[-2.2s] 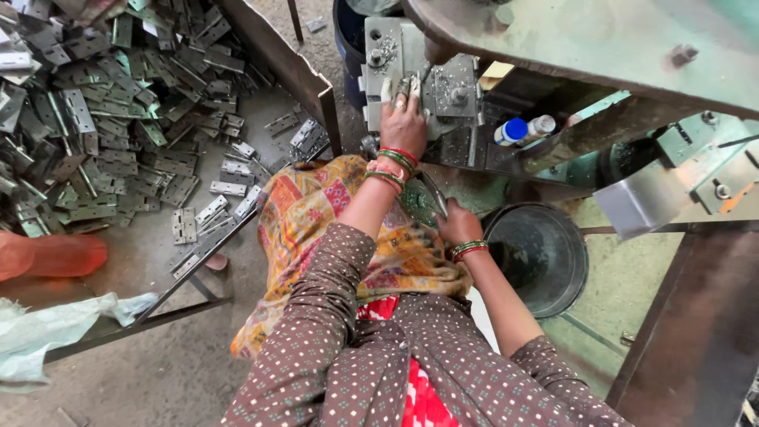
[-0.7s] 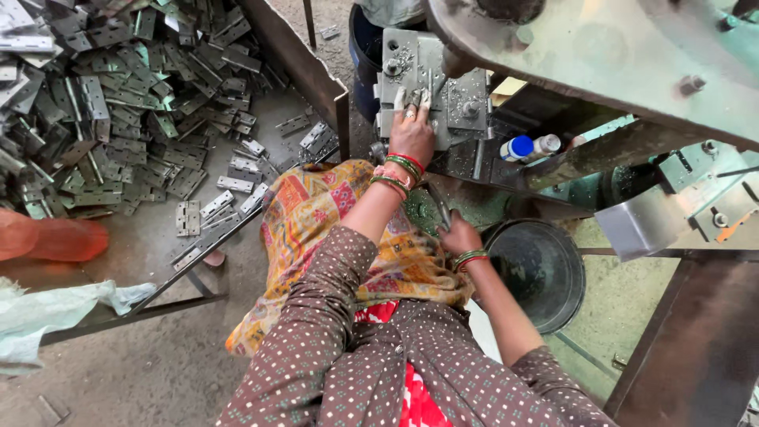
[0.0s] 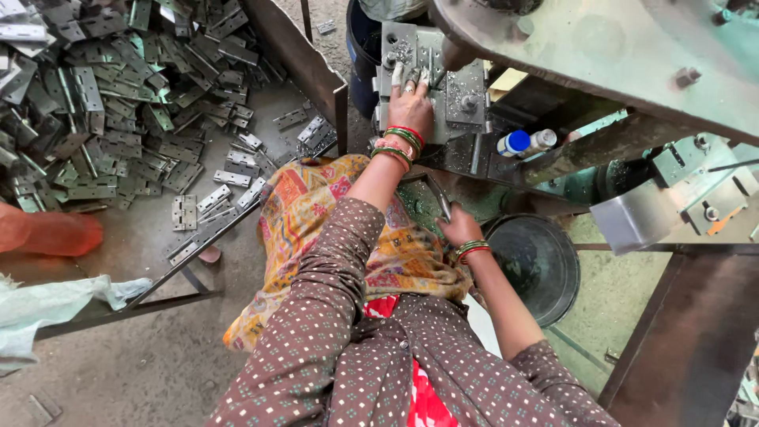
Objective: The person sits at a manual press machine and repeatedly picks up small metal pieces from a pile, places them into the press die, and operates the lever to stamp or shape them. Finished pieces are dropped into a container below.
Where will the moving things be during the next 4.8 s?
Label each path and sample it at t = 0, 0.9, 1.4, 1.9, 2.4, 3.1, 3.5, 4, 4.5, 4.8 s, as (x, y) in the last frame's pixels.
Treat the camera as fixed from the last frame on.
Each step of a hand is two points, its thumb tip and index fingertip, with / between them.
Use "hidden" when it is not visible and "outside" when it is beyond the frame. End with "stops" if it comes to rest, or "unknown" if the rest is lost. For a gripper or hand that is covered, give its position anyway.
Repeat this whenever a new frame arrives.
metal press lever handle: (441, 202) (449, 193) (450, 195) (439, 210) (450, 195) (447, 188) stops
steel hinge: hidden hidden hidden hidden hidden hidden (150, 141) (227, 186) (411, 116) (417, 117)
left hand: (425, 108)/(423, 106) (425, 118)/(422, 116) (427, 108)/(424, 104) (426, 111)/(424, 108) (331, 191)/(326, 177) (207, 184)/(166, 165) (190, 161)/(164, 143) (228, 195)/(227, 182) (423, 144)/(428, 125) (434, 155)/(422, 128)
right hand: (438, 218)/(454, 212) (441, 214)/(460, 208) (443, 212)/(464, 207) (437, 223)/(447, 218) (445, 222)/(461, 197) (451, 209)/(473, 208) (453, 205)/(476, 205) (452, 201)/(471, 202) (449, 205)/(465, 205) (458, 201)/(463, 202)

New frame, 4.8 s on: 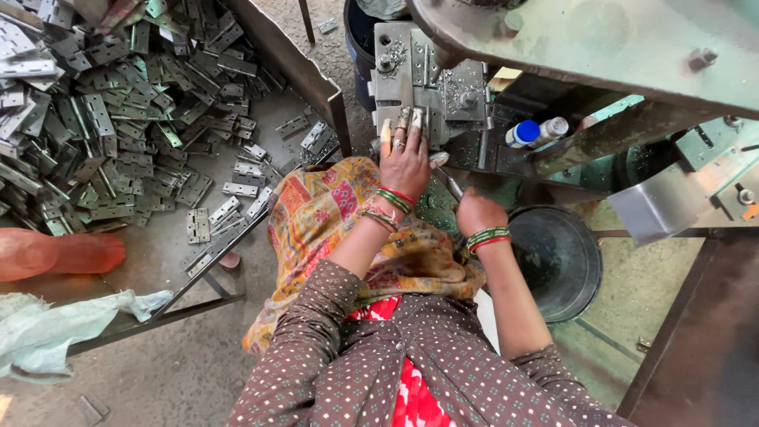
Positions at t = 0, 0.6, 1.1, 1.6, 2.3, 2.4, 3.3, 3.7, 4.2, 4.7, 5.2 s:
metal press lever handle: (453, 187) (455, 193) (455, 200) (447, 209) (448, 206) (449, 203) (456, 196) (453, 206) (462, 194) (461, 192) (457, 192)
steel hinge: (415, 120) (421, 98) (425, 101) (421, 99) (421, 87) (421, 86) (423, 74) (422, 75) (419, 131) (420, 101) (401, 124)
left hand: (435, 157)/(421, 130) (424, 123)/(423, 120) (430, 127)/(428, 125) (428, 126)/(424, 122) (428, 117)/(425, 110) (429, 113)/(425, 108) (428, 111)/(427, 110) (424, 106)/(424, 104) (426, 163)/(427, 146) (428, 124)/(426, 117) (423, 157)/(400, 125)
right hand: (465, 201)/(471, 202) (449, 211)/(468, 213) (452, 212)/(470, 211) (444, 224)/(457, 221) (446, 219)/(457, 215) (447, 216)/(460, 212) (452, 214)/(471, 209) (448, 218)/(464, 215) (473, 182)/(483, 177) (476, 184)/(480, 180) (473, 184)/(477, 183)

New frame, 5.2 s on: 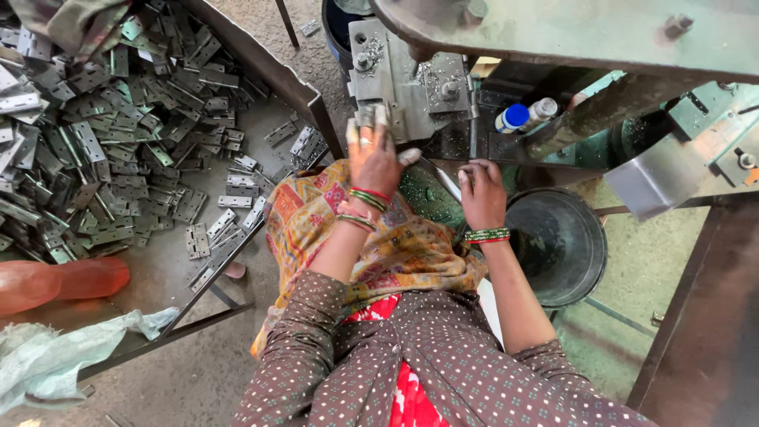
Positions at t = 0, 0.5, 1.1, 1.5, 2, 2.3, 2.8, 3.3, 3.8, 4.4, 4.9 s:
metal press lever handle: (447, 183) (446, 183) (439, 197) (443, 199) (452, 188) (442, 207) (449, 192) (442, 196) (435, 181) (445, 167) (433, 171)
steel hinge: (382, 120) (402, 92) (399, 80) (404, 68) (402, 77) (399, 78) (406, 66) (399, 58) stops
steel hinge: hidden hidden hidden hidden hidden hidden hidden hidden hidden (159, 217) (194, 243)
left hand: (409, 150)/(382, 121) (409, 118)/(407, 104) (408, 114)/(405, 107) (409, 97)/(408, 84) (410, 113)/(409, 106) (406, 107)/(405, 101) (411, 105)/(411, 101) (372, 154)/(366, 143) (215, 247)/(183, 246) (190, 219)/(150, 209) (203, 241)/(185, 248)
right hand: (463, 173)/(467, 171) (458, 176)/(465, 175) (437, 214)/(453, 202) (445, 209)/(456, 204) (446, 208)/(466, 199) (442, 218)/(453, 211) (445, 208)/(463, 203) (442, 210)/(461, 194) (446, 197)/(468, 188) (454, 184)/(477, 175) (442, 185)/(464, 177)

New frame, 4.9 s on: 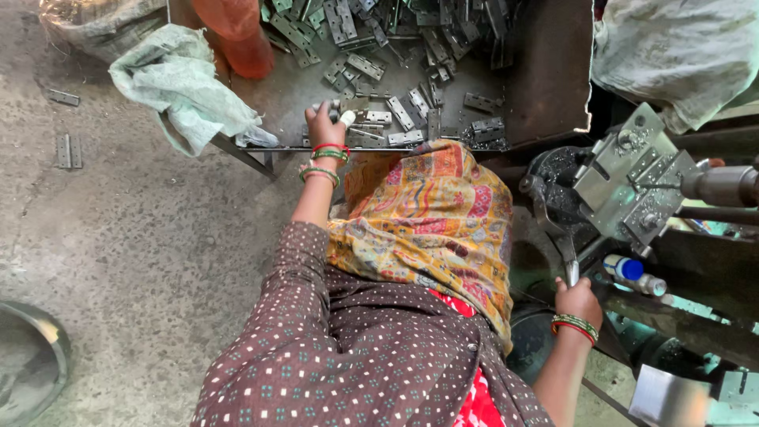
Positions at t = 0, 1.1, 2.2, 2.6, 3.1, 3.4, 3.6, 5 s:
metal press lever handle: (570, 264) (583, 300) (583, 300) (581, 292) (570, 278) (551, 277) (525, 278) (545, 278)
steel hinge: (344, 108) (519, 274) (568, 290) (621, 229) (626, 201) (629, 198) (625, 199) (630, 187)
left hand: (351, 114)/(334, 103) (505, 277)/(512, 264) (550, 282)/(570, 270) (604, 252)/(616, 240) (602, 225)/(602, 214) (605, 218)/(607, 210) (607, 220)/(609, 210) (608, 207)/(601, 204)
right hand: (559, 278)/(578, 289) (528, 291)/(542, 282) (568, 304)/(597, 296) (565, 301)/(593, 299) (554, 288)/(564, 298) (537, 284)/(546, 292) (520, 284)/(526, 291) (536, 284)/(545, 293)

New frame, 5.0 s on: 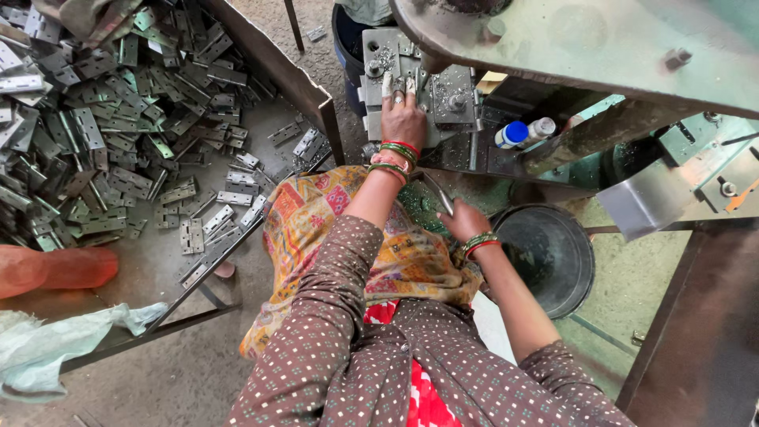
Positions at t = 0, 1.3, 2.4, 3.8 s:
metal press lever handle: (444, 199) (441, 205) (444, 203) (534, 213)
steel hinge: (410, 85) (408, 83) (413, 70) (501, 141)
left hand: (416, 112)/(413, 114) (414, 115)/(410, 115) (412, 104)/(411, 104) (325, 215)/(321, 199)

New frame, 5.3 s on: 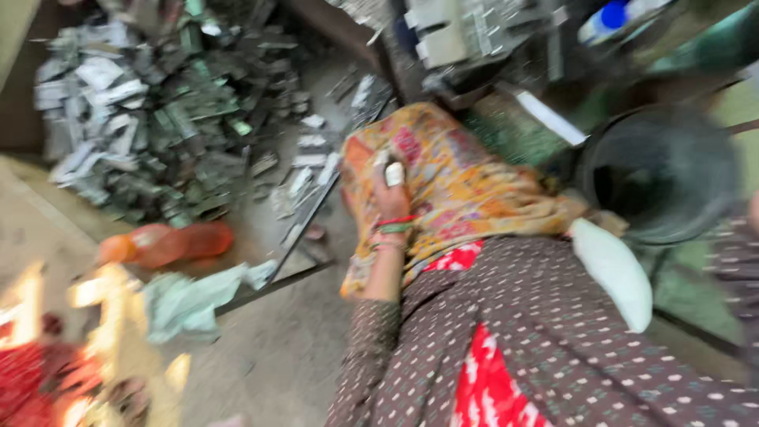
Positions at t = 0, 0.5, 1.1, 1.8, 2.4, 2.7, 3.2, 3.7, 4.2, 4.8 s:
metal press lever handle: (546, 116) (546, 116) (546, 116) (497, 121) (497, 121) (492, 118) (489, 121) (490, 138) (491, 128) (487, 122)
steel hinge: (487, 26) (487, 26) (487, 26) (441, 20) (439, 14) (407, 27) (419, 44) (415, 5) (410, 5) outside
left hand: (382, 167)/(375, 154) (378, 172)/(371, 159) (378, 165)/(370, 152) (452, 90)/(443, 48) (450, 57)/(439, 46) (437, 59)/(433, 32) (459, 81)/(447, 64) (439, 47)/(434, 30) (439, 44)/(437, 36) (436, 31)/(431, 27)

